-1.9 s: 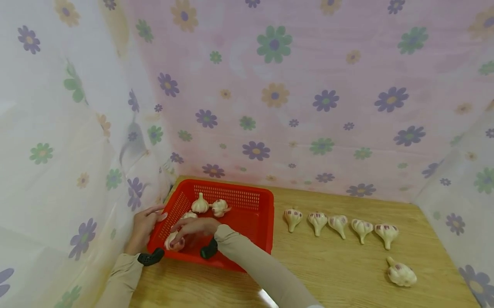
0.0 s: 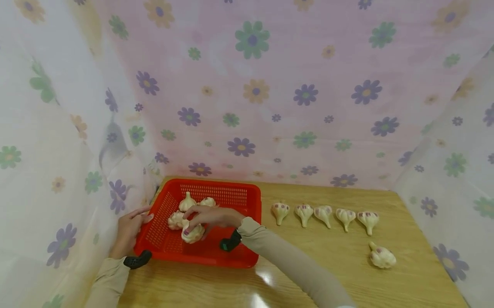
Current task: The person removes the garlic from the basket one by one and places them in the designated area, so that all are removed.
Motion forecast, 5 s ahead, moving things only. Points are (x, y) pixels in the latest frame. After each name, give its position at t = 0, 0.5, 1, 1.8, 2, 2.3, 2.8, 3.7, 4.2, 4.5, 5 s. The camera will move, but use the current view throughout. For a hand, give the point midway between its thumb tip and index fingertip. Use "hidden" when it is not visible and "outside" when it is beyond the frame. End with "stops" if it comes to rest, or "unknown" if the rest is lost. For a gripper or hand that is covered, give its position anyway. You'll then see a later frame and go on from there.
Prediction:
garlic bulb with purple spots: (193, 232) (207, 229) (220, 227) (229, 224) (233, 222) (239, 219) (253, 215) (279, 214) (291, 215) (298, 217) (311, 219)
right hand: (188, 225) (204, 221) (216, 220) (228, 217) (231, 216) (239, 213) (254, 210) (280, 208) (293, 210) (301, 212) (314, 214)

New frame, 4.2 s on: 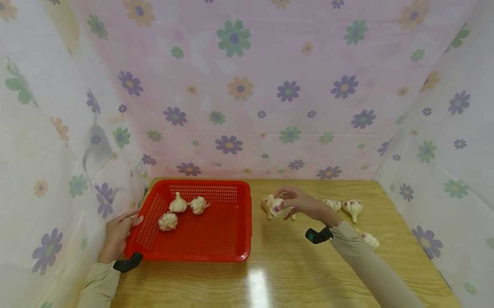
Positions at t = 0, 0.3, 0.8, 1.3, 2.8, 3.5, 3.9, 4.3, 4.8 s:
garlic bulb with purple spots: (279, 208) (286, 209) (298, 210) (311, 214) (337, 230) (341, 238) stops
right hand: (282, 203) (289, 204) (302, 205) (313, 209) (337, 224) (340, 233) stops

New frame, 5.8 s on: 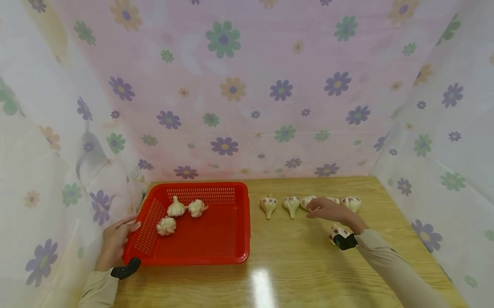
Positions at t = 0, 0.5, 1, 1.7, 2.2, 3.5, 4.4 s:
garlic bulb with purple marks: (197, 208) (197, 208) (197, 208) (197, 208) (197, 208) (187, 216) (188, 224)
right hand: (311, 212) (285, 206) (261, 204) (233, 210) (215, 210) (188, 215) (186, 227)

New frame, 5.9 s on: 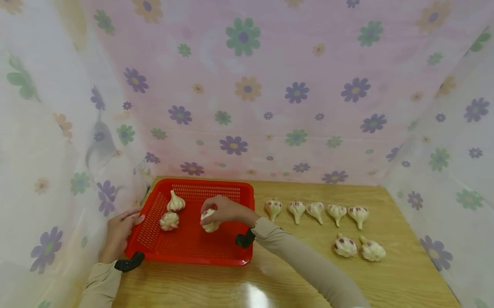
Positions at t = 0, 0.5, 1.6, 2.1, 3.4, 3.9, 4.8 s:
garlic bulb with purple marks: (209, 221) (222, 218) (270, 210) (282, 211) (308, 224) (316, 229) (322, 239)
right hand: (205, 221) (218, 218) (267, 208) (279, 208) (306, 219) (315, 223) (321, 233)

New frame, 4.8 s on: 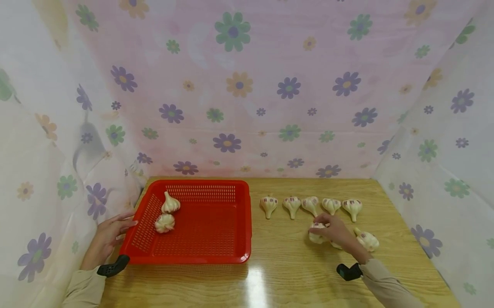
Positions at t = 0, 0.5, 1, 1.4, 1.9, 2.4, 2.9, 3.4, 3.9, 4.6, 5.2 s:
right hand: (317, 227) (314, 231) (316, 232) (314, 229) (298, 220) (274, 215) (251, 213) (230, 214) (210, 213) (185, 220) (172, 223)

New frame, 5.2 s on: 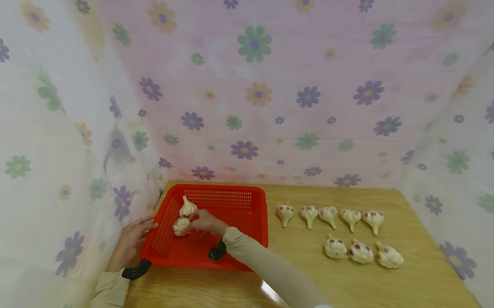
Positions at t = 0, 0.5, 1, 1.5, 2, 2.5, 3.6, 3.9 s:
white knobbly garlic bulb: (181, 227) (179, 228) (179, 234) (173, 241) (167, 248) (169, 247) (202, 228) (210, 226)
right hand: (190, 226) (187, 226) (183, 229) (175, 234) (168, 241) (171, 239) (201, 222) (209, 220)

